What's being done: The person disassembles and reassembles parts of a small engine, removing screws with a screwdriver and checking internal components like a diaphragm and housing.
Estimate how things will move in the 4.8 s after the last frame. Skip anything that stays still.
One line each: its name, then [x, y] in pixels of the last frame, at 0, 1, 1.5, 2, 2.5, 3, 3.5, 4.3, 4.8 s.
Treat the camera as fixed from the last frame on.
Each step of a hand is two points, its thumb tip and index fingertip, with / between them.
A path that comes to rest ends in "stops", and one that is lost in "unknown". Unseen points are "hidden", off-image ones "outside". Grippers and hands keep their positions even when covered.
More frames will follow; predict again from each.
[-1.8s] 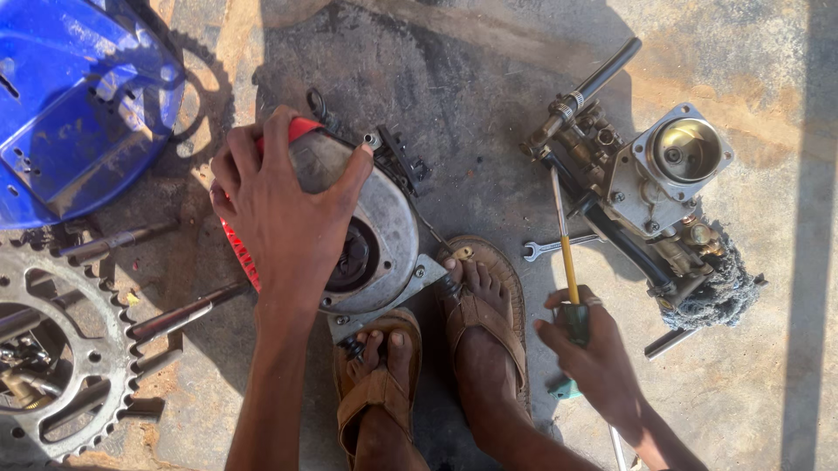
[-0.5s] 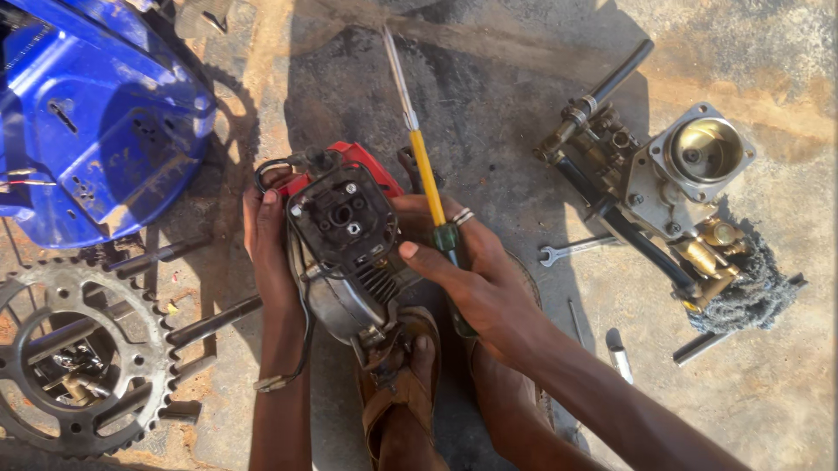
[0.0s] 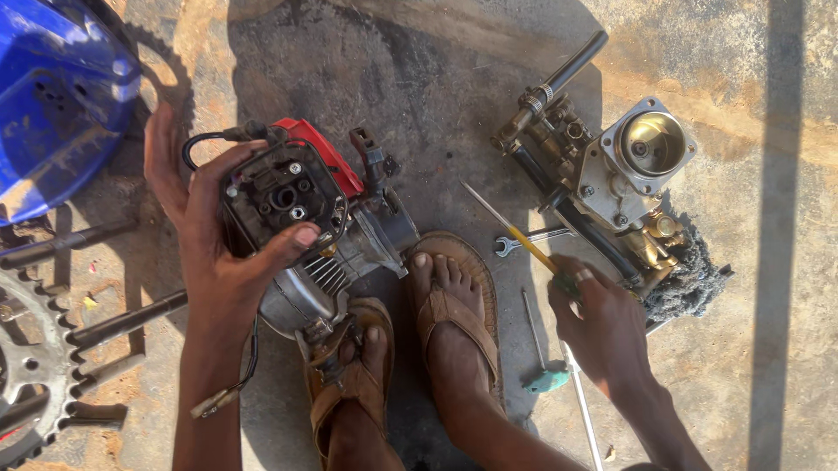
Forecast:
small engine with red cover: [314, 233] [304, 237] [304, 231] [307, 231] [308, 226] [317, 224] [315, 220] [289, 272] [294, 261]
yellow and green screwdriver: [534, 251] [558, 302] stops
teal T-handle wrench: [543, 370] [588, 338] hidden [126, 280] outside [23, 341] hidden hidden hidden
left hand: [324, 229]/[261, 154] [364, 246]/[268, 142] [376, 247]/[281, 140] [376, 246]/[289, 139] [384, 240]/[286, 147] [375, 249]/[300, 153] [366, 246]/[295, 146] [280, 213]/[276, 190] [281, 199]/[275, 183]
right hand: [549, 285]/[550, 256] [584, 332]/[591, 335] [355, 130]/[398, 207] [394, 46]/[425, 130] [248, 115]/[267, 46] [305, 202]/[329, 138] [314, 253]/[288, 187] [117, 350]/[96, 295] [239, 288]/[246, 280]

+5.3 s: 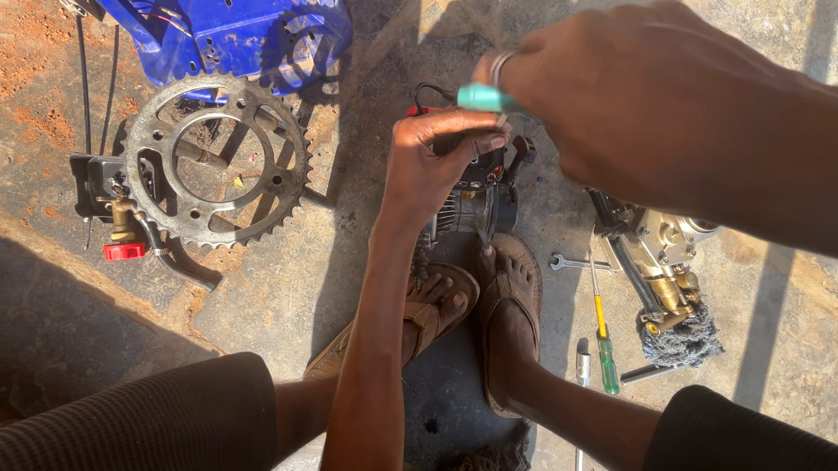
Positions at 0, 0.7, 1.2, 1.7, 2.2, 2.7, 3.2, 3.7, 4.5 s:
teal T-handle wrench: [487, 101] [530, 101] [517, 101] [496, 104] [496, 106] [512, 92] [510, 89] [522, 88] [526, 105]
right hand: [570, 123]/[566, 101] [554, 122]/[538, 113] [552, 114]/[511, 111] [547, 106]/[507, 76] [562, 112]/[527, 106] [556, 107]/[520, 93] [546, 121]/[575, 75] [545, 137]/[556, 74] [550, 108]/[563, 104]

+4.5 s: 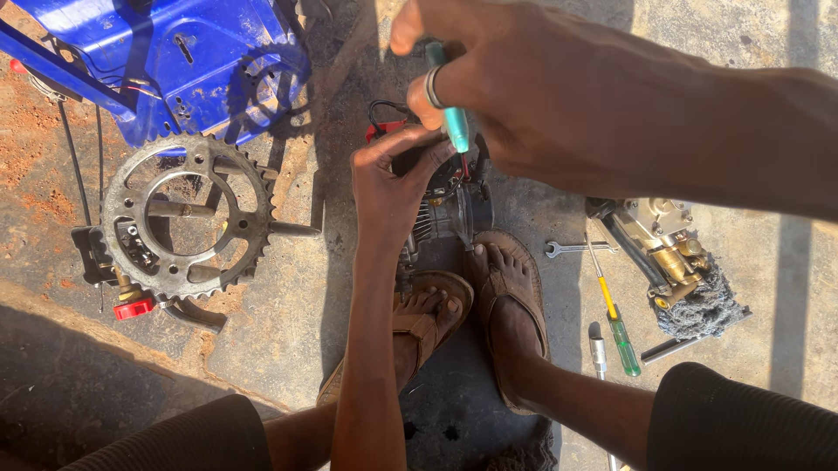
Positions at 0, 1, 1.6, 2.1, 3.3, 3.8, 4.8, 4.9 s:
small engine with red cover: [439, 196] [444, 199] [444, 199] [444, 199] [457, 166] [435, 192] [447, 203] [447, 201]
teal T-handle wrench: [452, 111] [457, 119] [462, 112] [452, 137] [490, 70] [489, 102] [464, 92] [471, 78]
left hand: [448, 151]/[444, 130] [452, 153]/[448, 132] [454, 153]/[450, 133] [457, 156]/[457, 132] [491, 140]/[489, 126] [465, 158]/[459, 136] [465, 150]/[463, 128] [464, 150]/[462, 132]
right hand: [451, 116]/[470, 108] [471, 116]/[463, 107] [462, 119]/[478, 138] [486, 114]/[443, 93] [436, 199]/[424, 176] [495, 147]/[532, 97] [498, 120]/[531, 91] [496, 133]/[539, 94]

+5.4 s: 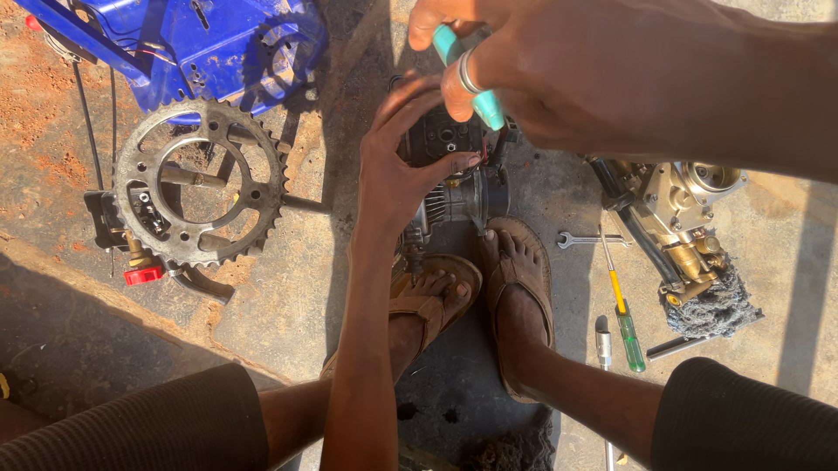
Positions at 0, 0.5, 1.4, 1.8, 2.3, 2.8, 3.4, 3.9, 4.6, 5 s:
teal T-handle wrench: [469, 79] [459, 95] [476, 55] [488, 84] [528, 36] [518, 34] [527, 39] [512, 59] [572, 50] outside
left hand: [479, 166]/[451, 95] [479, 168]/[450, 105] [482, 169]/[455, 105] [484, 163]/[457, 104] [490, 159]/[463, 106] [493, 160]/[464, 102] [496, 161]/[465, 101] stops
right hand: [511, 90]/[516, 90] [501, 86]/[470, 76] [496, 101]/[478, 69] [499, 79]/[497, 68] [537, 86]/[594, 46] [530, 86]/[523, 31] [515, 58]/[499, 31] [505, 65]/[467, 64] [563, 76]/[537, 67] [523, 51]/[519, 38]

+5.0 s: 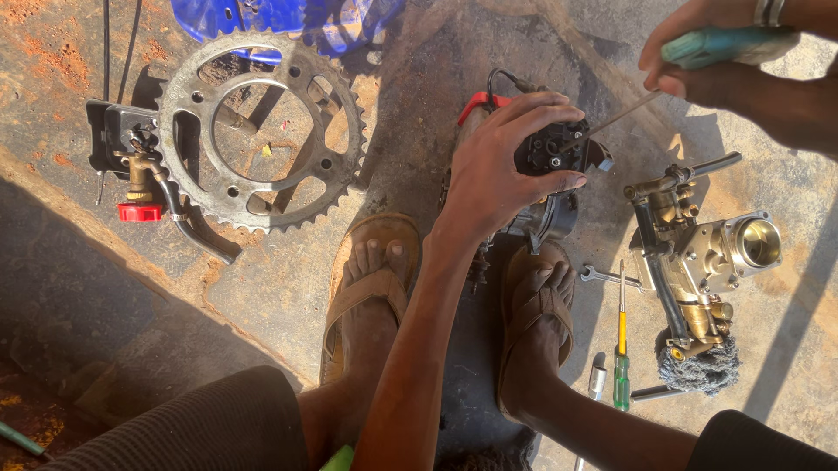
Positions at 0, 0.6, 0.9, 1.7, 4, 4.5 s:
small engine with red cover: [532, 178] [534, 177] [536, 179] [536, 178] [538, 195] [538, 195]
teal T-handle wrench: [714, 50] [691, 38] [701, 48] [643, 85] [567, 108] [554, 102]
left hand: [581, 189]/[576, 116] [582, 188]/[576, 118] [584, 195]/[573, 101] [562, 210]/[568, 107] [546, 139]/[581, 120] [536, 139]/[576, 125]
right hand: [653, 88]/[648, 73] [644, 72]/[640, 44] [649, 77]/[664, 55] [596, 146]/[598, 81] [667, 98]/[660, 53] [674, 95]/[662, 66]

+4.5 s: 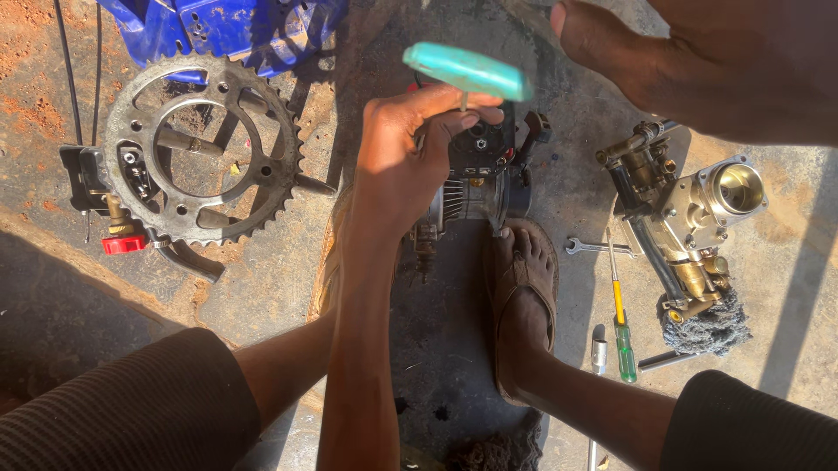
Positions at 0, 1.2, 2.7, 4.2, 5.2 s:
teal T-handle wrench: [466, 76] [456, 77] [458, 73] [464, 81] [480, 57]
left hand: [459, 115]/[490, 94] [460, 123]/[476, 101] [464, 115]/[458, 97] [485, 119]/[467, 83] [474, 112]/[462, 92]

